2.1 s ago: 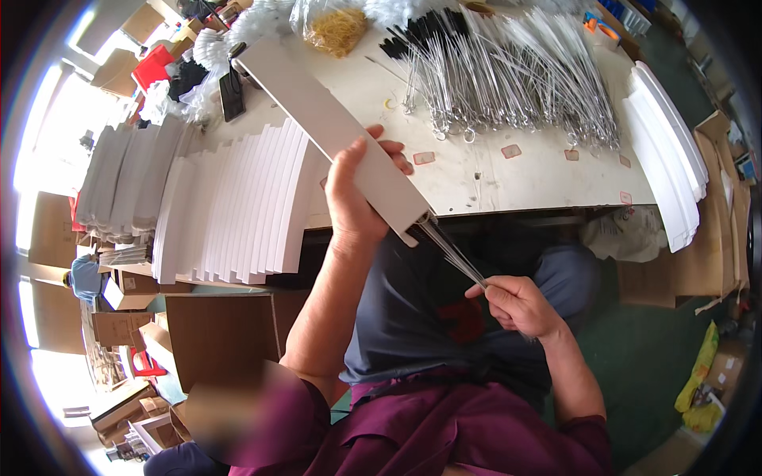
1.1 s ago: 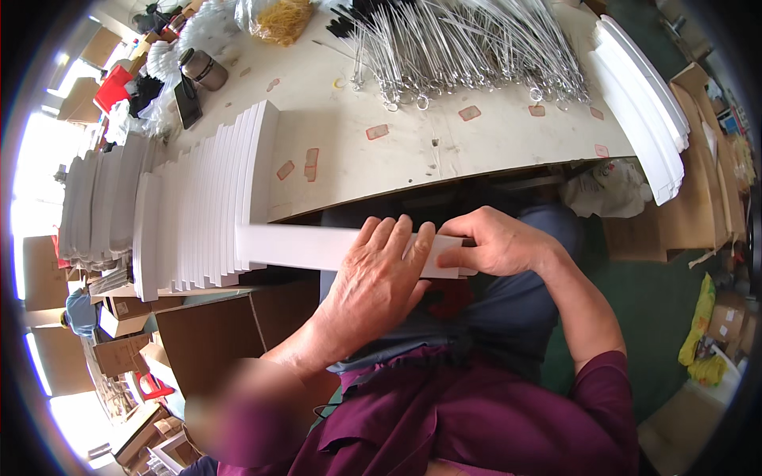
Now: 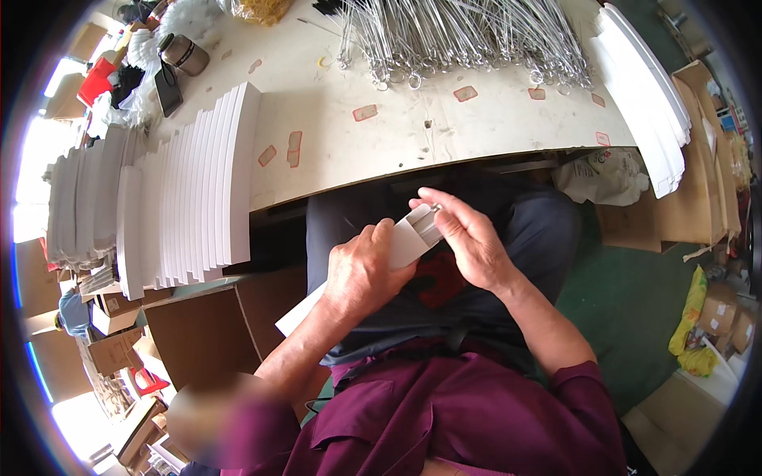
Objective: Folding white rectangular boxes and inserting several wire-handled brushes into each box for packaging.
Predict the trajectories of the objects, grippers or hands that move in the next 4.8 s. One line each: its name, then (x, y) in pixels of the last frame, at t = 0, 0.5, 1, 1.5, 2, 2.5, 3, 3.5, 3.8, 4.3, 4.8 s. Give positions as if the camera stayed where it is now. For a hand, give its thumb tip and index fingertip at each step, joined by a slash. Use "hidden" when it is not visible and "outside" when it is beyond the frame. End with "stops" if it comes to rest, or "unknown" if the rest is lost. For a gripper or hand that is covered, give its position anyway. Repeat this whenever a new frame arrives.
long white cardboard box: (360, 269) (356, 271) (351, 275) (349, 277) (350, 277) (350, 277) (351, 277) (366, 261) (377, 257) (380, 266) (383, 266)
left hand: (410, 259)/(390, 233) (405, 256)/(385, 230) (402, 261)/(384, 229) (400, 263)/(384, 232) (402, 263)/(386, 231) (404, 262)/(386, 233) (406, 261)/(386, 233) (409, 263)/(391, 209) (416, 262)/(400, 214) (414, 267)/(406, 230) (415, 265)/(396, 227)
right hand: (439, 213)/(423, 193) (438, 210)/(434, 205) (443, 203)/(436, 202) (439, 206)/(439, 210) (425, 220)/(430, 218) (420, 222)/(428, 207) (416, 227)/(422, 218) (431, 233)/(419, 222) (424, 236)/(421, 216) (421, 240)/(421, 237) (410, 240)/(415, 242)

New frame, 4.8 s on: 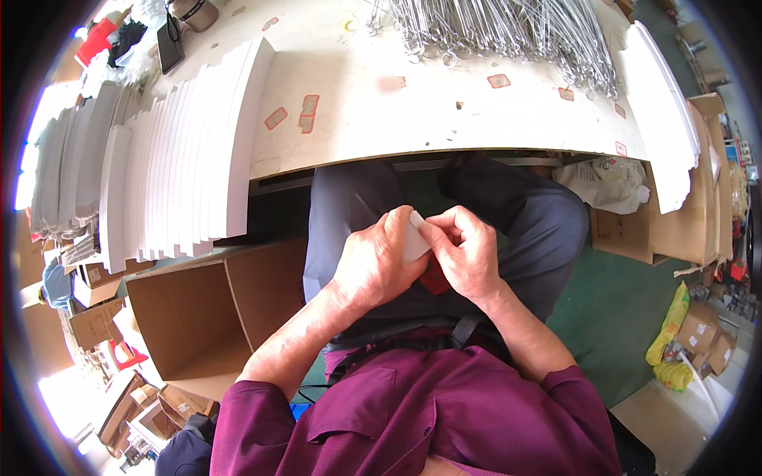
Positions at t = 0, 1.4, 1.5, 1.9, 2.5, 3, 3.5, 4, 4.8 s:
long white cardboard box: (395, 250) (389, 249) (385, 248) (306, 253) (113, 195) stops
long white cardboard box: hidden hidden hidden hidden hidden hidden (658, 133) (652, 128) (555, 73)
left hand: (425, 250)/(409, 208) (414, 252)/(403, 211) (418, 248)/(405, 206) (310, 274)/(300, 259) (123, 194)/(117, 194) (259, 128)/(241, 108) (385, 120)/(382, 95) (376, 120)/(374, 96) (403, 135)/(402, 109)
right hand: (424, 224)/(428, 226) (407, 246)/(408, 214) (414, 235)/(413, 206) (439, 174)/(433, 150) (449, 118)/(447, 114) (458, 123)/(458, 117) (626, 157)/(640, 146) (645, 171)/(663, 161) (588, 155)/(615, 122)

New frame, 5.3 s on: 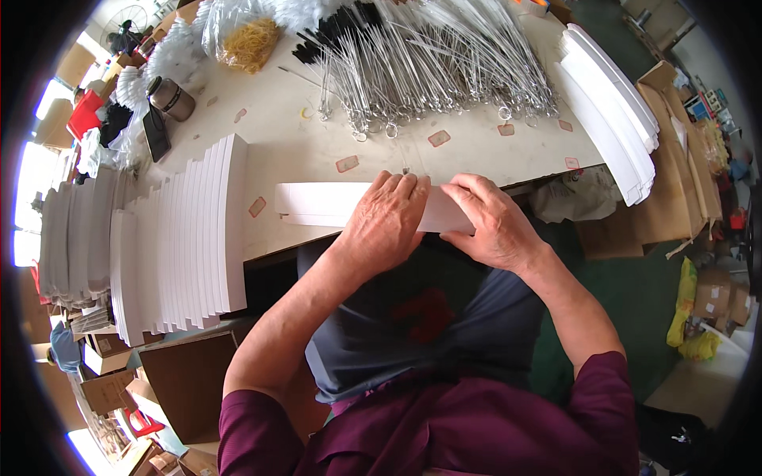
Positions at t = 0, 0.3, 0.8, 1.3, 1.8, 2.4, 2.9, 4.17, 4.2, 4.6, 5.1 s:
long white cardboard box: (379, 206) (380, 202) (380, 212) (370, 213) (367, 212) (371, 213) (378, 211) (393, 194) (394, 193) (402, 191) (379, 270)
left hand: (420, 224)/(425, 178) (402, 219)/(411, 177) (415, 225)/(419, 186) (410, 223)/(419, 186) (405, 229)/(418, 187) (410, 228)/(422, 193) (404, 229)/(405, 187) (404, 231)/(385, 175) (404, 234)/(386, 175) (338, 236)/(311, 189) (382, 301)/(369, 258)
right hand: (450, 234)/(447, 189) (472, 207)/(480, 173) (482, 209)/(493, 185) (463, 223)/(470, 205) (468, 216)/(458, 213) (452, 232)/(463, 181) (448, 225)/(451, 180) (418, 211)/(410, 171) (409, 211)/(399, 174) (479, 190)/(488, 143) (449, 238)/(431, 220)

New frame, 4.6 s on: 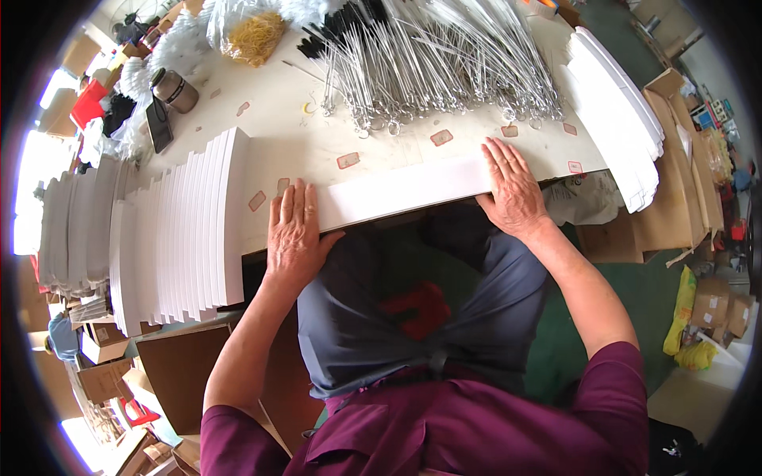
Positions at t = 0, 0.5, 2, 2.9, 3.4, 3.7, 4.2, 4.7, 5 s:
long white cardboard box: (399, 189) (373, 271) (355, 324) (368, 321) (371, 317) (367, 317) (353, 326) (354, 310) (299, 259)
left hand: (335, 233)/(308, 185) (376, 299)/(365, 256) (397, 307)/(389, 273) (404, 309)/(384, 287) (401, 317)/(383, 287) (399, 316)/(379, 284) (395, 312)/(372, 283) (391, 304)/(370, 276) (330, 235)/(296, 220)
right hand: (477, 190)/(487, 143) (445, 238)/(427, 219) (398, 292)/(398, 271) (388, 286)/(396, 286) (394, 278)/(399, 288) (394, 286)/(396, 289) (377, 307)/(379, 277) (394, 269)/(392, 245) (408, 179)/(413, 168)

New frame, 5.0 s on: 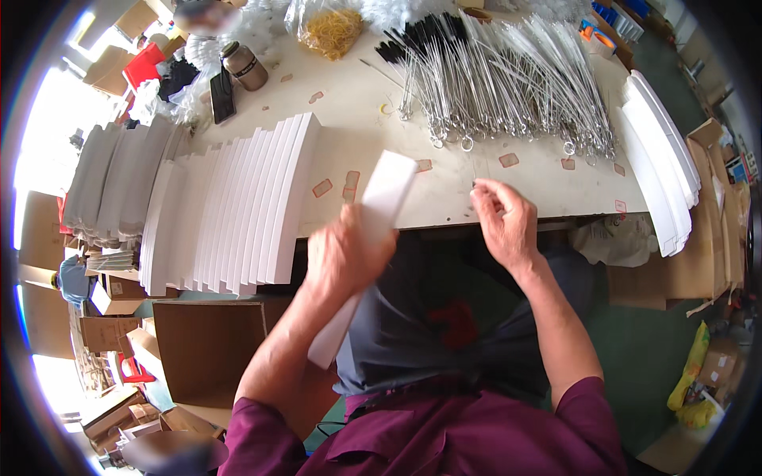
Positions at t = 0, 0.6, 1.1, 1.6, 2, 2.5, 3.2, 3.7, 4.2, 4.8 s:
long white cardboard box: (361, 252) (324, 197) stops
set of black-bristled wire brushes: hidden (404, 83) (408, 85) (403, 65) (383, 86) (432, 143) (541, 177) (586, 167) (581, 162) (580, 160)
left hand: (390, 235)/(358, 215) (398, 105)/(382, 110) (399, 95)/(397, 99) (405, 80)/(406, 92) (379, 115)/(385, 128) (409, 213)/(412, 232) (487, 262)/(495, 271) (511, 216)/(507, 223) (542, 134)/(527, 125) (541, 105)/(531, 115)
right hand: (475, 194)/(479, 185) (483, 185)/(484, 184) (484, 187)/(485, 184) (411, 117)/(407, 99) (415, 119)/(414, 95) (426, 136)/(396, 145) (546, 154)/(513, 163) (588, 156)/(569, 161) (575, 160)/(558, 167) (573, 162)/(556, 169)

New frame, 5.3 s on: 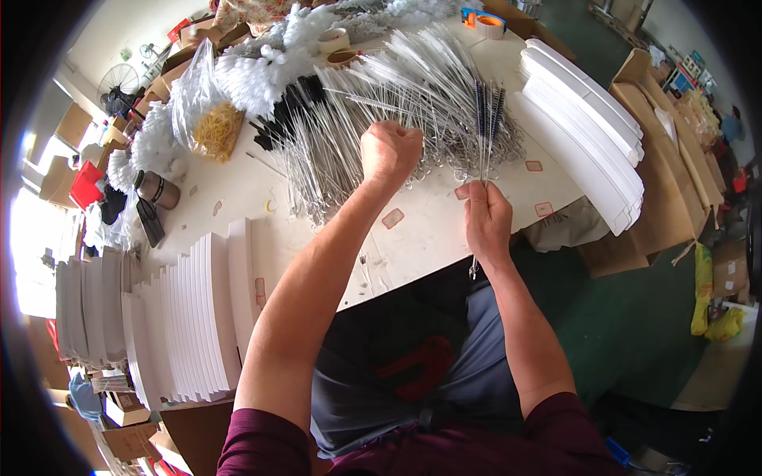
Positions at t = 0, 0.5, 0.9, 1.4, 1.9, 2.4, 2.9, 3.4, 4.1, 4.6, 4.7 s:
set of black-bristled wire brushes: (483, 175) (455, 119) (449, 105) (454, 107) (454, 108) (409, 123) (284, 260) (355, 307) (360, 315) (360, 320) (368, 315)
set of white-bristled wire brushes: (399, 113) (398, 112) (401, 112) (400, 134) (360, 207) (326, 218) (290, 313) (347, 336) (361, 325) (359, 324) (367, 318)
left hand: (408, 134)/(405, 146) (404, 130)/(399, 128) (414, 127)/(417, 136) (393, 165)/(403, 182) (335, 253)/(338, 266) (264, 253)/(280, 251) (190, 241)/(205, 237) (251, 272)/(254, 273) (277, 269)/(276, 272) (280, 277)/(277, 282) (285, 288)/(276, 290)
right hand: (474, 182)/(461, 197) (442, 114)/(431, 131) (435, 102)/(428, 114) (442, 101)/(433, 110) (442, 100)/(435, 109) (401, 120)/(391, 134) (292, 270)/(293, 302) (359, 321)/(352, 341) (380, 326)/(370, 334) (385, 330)/(376, 332) (384, 330)/(377, 330)

